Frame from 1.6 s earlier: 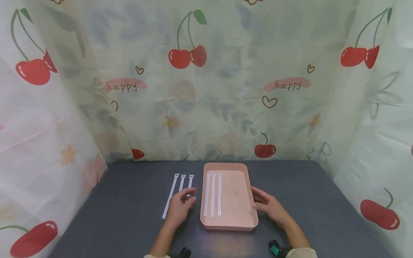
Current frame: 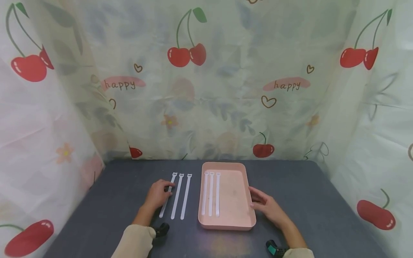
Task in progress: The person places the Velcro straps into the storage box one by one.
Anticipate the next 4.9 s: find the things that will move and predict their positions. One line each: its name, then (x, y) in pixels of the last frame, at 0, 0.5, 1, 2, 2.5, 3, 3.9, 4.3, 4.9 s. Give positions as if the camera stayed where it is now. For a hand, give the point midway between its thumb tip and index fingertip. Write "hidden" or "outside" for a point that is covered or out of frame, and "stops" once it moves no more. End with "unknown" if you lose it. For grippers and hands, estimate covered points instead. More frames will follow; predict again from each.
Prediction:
white Velcro strap: (168, 194) (166, 195) (164, 194) (196, 184) (213, 186) (212, 183) (211, 181) (221, 185) (234, 196)
left hand: (175, 187) (172, 188) (170, 186) (199, 173) (216, 176) (216, 175) (215, 169) (222, 173) (233, 185)

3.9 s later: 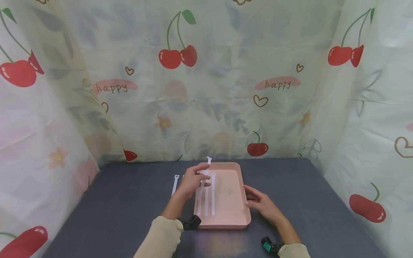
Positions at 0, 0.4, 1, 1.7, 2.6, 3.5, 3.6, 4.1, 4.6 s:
white Velcro strap: (203, 181) (214, 184) (227, 195) (232, 197) (233, 200) (239, 195) stops
left hand: (209, 169) (216, 173) (228, 184) (231, 191) (231, 200) (238, 194) (238, 194) (236, 185) (221, 178)

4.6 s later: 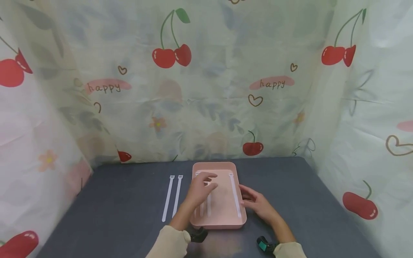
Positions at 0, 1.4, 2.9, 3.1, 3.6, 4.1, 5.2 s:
white Velcro strap: (168, 199) (168, 197) (166, 201) (165, 201) (166, 197) (177, 188) (208, 190)
left hand: (217, 178) (176, 186) (170, 190) (169, 189) (169, 181) (180, 175) (210, 175)

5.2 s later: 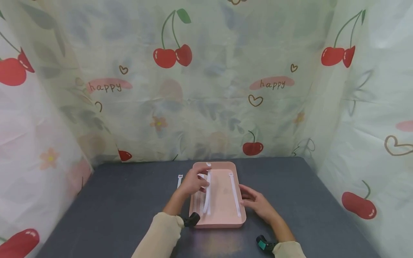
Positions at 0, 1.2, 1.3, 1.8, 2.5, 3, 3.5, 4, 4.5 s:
white Velcro strap: (208, 189) (224, 200) (224, 199) (223, 198) (226, 196) stops
left hand: (210, 174) (225, 188) (226, 188) (224, 189) (224, 186) (227, 185) (226, 181) (220, 178) (202, 178)

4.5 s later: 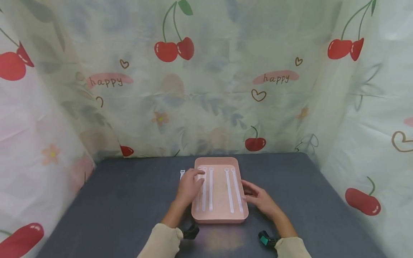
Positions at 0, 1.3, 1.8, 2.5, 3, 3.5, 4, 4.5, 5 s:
white Velcro strap: (182, 174) (179, 197) (179, 197) (180, 198) (180, 191) (184, 186) (198, 180) (211, 180) (219, 188)
left hand: (204, 174) (181, 181) (180, 181) (182, 181) (185, 174) (189, 169) (200, 166) (210, 169) (217, 174)

